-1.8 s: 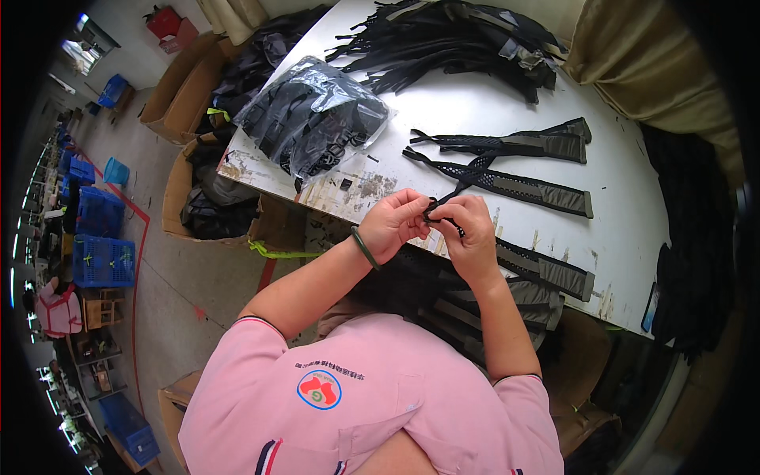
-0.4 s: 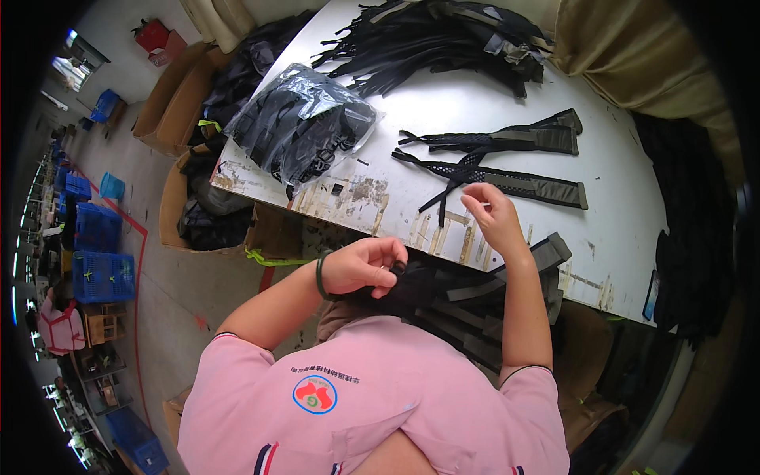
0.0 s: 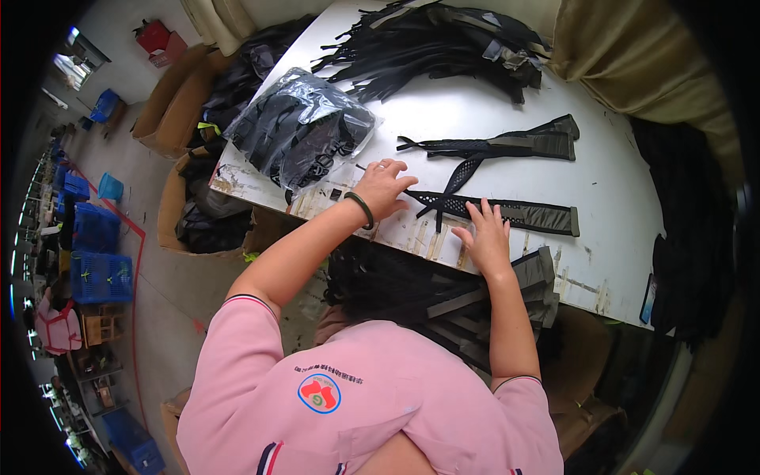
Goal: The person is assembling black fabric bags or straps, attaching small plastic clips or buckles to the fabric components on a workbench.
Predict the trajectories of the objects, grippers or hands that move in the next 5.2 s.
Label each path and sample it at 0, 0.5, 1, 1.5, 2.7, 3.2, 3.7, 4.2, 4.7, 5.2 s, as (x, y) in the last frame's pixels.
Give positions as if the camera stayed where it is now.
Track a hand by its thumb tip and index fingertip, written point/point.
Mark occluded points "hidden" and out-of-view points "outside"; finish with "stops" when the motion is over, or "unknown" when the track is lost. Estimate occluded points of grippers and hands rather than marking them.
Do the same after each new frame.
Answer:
black and gray mesh strap: (496, 211) (499, 239) (496, 241) (500, 243) (490, 245) (493, 242) (498, 239) (501, 232) (493, 215) (495, 212)
small black plastic buckle: hidden hidden hidden (401, 195) (414, 203) (421, 204) (420, 208) (423, 209) (425, 215) (433, 225)
left hand: (410, 198)/(410, 185) (401, 230)/(397, 237) (342, 153)/(334, 141) (393, 196)/(399, 190) (404, 209)/(409, 198) (409, 212)/(415, 200) (405, 207)/(416, 201) (410, 197)/(420, 204) (423, 202)/(421, 202) (428, 238)/(433, 223)
right hand: (458, 231)/(473, 206) (421, 226)/(425, 208) (404, 225)/(399, 222) (414, 210)/(409, 213) (423, 212)/(417, 211) (429, 213)/(420, 211) (421, 219)/(423, 202) (425, 224)/(426, 218) (425, 230)/(436, 219) (432, 227)/(452, 219)

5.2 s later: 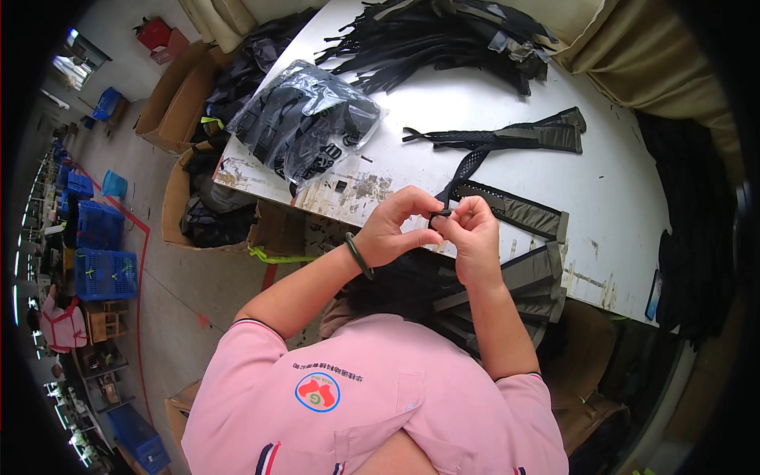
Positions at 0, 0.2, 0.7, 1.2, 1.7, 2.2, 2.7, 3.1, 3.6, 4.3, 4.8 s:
black and gray mesh strap: (501, 204) (502, 207) (502, 208) (464, 283) (466, 277) (466, 277) (466, 277) hidden hidden hidden hidden
black and gray mesh strap: (506, 139) (506, 139) (506, 139) (506, 139) (518, 141) (534, 199) (496, 229) (503, 249) (504, 247) (512, 258) (518, 255)
black and gray mesh strap: (477, 157) (477, 157) (477, 157) (477, 157) (484, 154) (512, 187) (502, 188) stops
small black plastic buckle: (438, 217) (433, 220) (432, 233) (360, 252) hidden hidden hidden hidden hidden hidden hidden
left hand: (433, 231)/(439, 215) (431, 234)/(437, 215) (431, 249)/(438, 233) (368, 253)/(347, 253) (444, 209)/(456, 187) (449, 184)/(441, 191) (392, 180)/(391, 178) (370, 163)/(370, 167) (353, 154)/(347, 139) (404, 198)/(405, 189) (407, 208)/(410, 196)
right hand: (437, 219)/(458, 211) (442, 222)/(459, 206) (445, 215)/(441, 211) (492, 291)/(497, 280) (498, 158)/(509, 129) (527, 208)/(523, 191) (515, 253)/(514, 238) (412, 206)/(411, 204) (409, 208)/(406, 205) (416, 203)/(411, 206) (423, 203)/(417, 205)

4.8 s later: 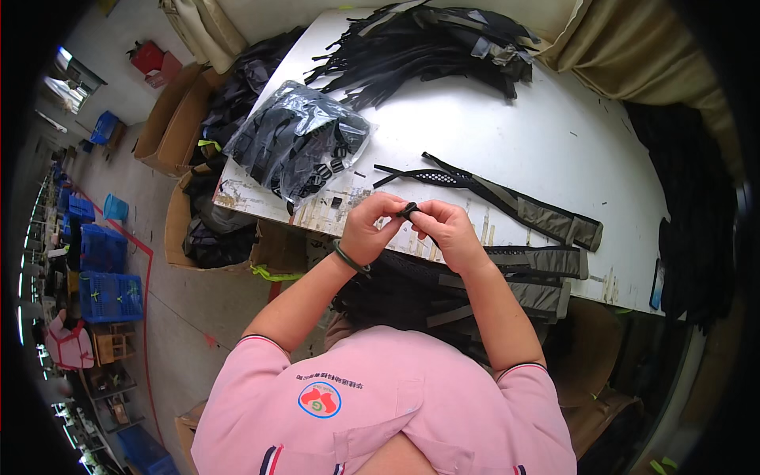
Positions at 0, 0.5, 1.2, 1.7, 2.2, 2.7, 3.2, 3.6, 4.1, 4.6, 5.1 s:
black and gray mesh strap: (508, 258) (504, 260) (505, 260) (508, 255) (501, 236) (502, 238) (502, 237) (504, 236) (507, 238) (482, 264) (462, 290)
small black plastic buckle: (408, 210) (413, 205) (412, 212) (418, 217) (424, 227) (427, 228) (432, 223) (431, 224) (430, 226) (402, 246) (379, 248)
right hand: (416, 214)/(410, 216) (420, 210)/(413, 212) (421, 218)/(414, 218) (424, 231)/(419, 226) (424, 236)/(439, 226) (431, 233)/(453, 225) (433, 231)/(452, 228) (438, 229)/(454, 226) (441, 226)/(438, 220) (465, 238)/(469, 237) (498, 203)/(501, 189)

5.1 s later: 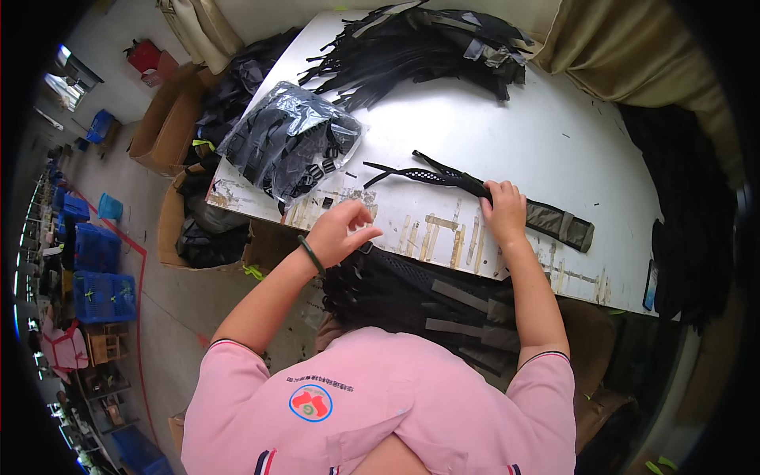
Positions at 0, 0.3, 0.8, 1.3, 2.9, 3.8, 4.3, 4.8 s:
black and gray mesh strap: (487, 191) (478, 217) (490, 243) (482, 249) (491, 263) stops
left hand: (379, 235)/(365, 224) (395, 207)/(395, 193) (393, 245)/(390, 234) (385, 222)/(385, 218) (384, 212)/(383, 205) (388, 224)/(389, 218) (386, 224)/(385, 221) (391, 212)/(394, 213)
right hand: (487, 204)/(489, 189) (494, 228)/(487, 215) (498, 255)/(499, 240) (409, 228)/(408, 219) (394, 220)/(389, 226) (402, 218)/(397, 220) (402, 223)/(398, 224) (403, 231)/(401, 225)

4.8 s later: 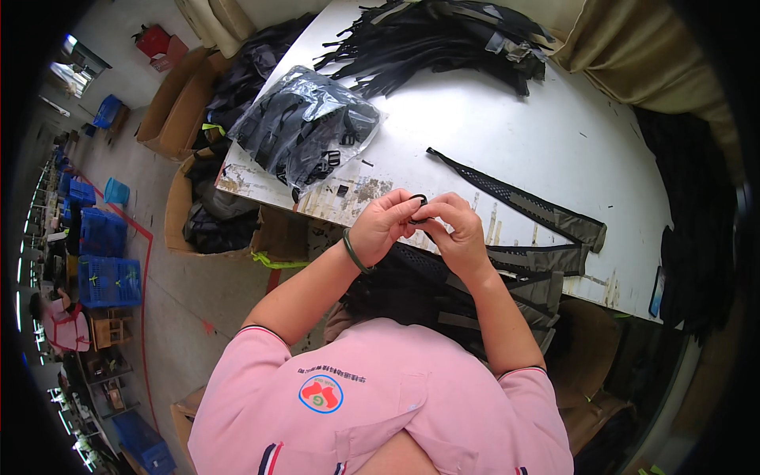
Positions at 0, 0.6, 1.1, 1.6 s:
black and gray mesh strap: (511, 259) (510, 236) (507, 237) (479, 276)
small black plastic buckle: (418, 209) (432, 215) (429, 219) (386, 262)
left hand: (412, 203)/(415, 204) (424, 215)/(422, 211) (426, 232)/(426, 218) (390, 272)/(385, 264)
right hand: (423, 223)/(422, 217) (429, 225)/(447, 216) (442, 215)/(438, 208) (502, 212)/(507, 208)

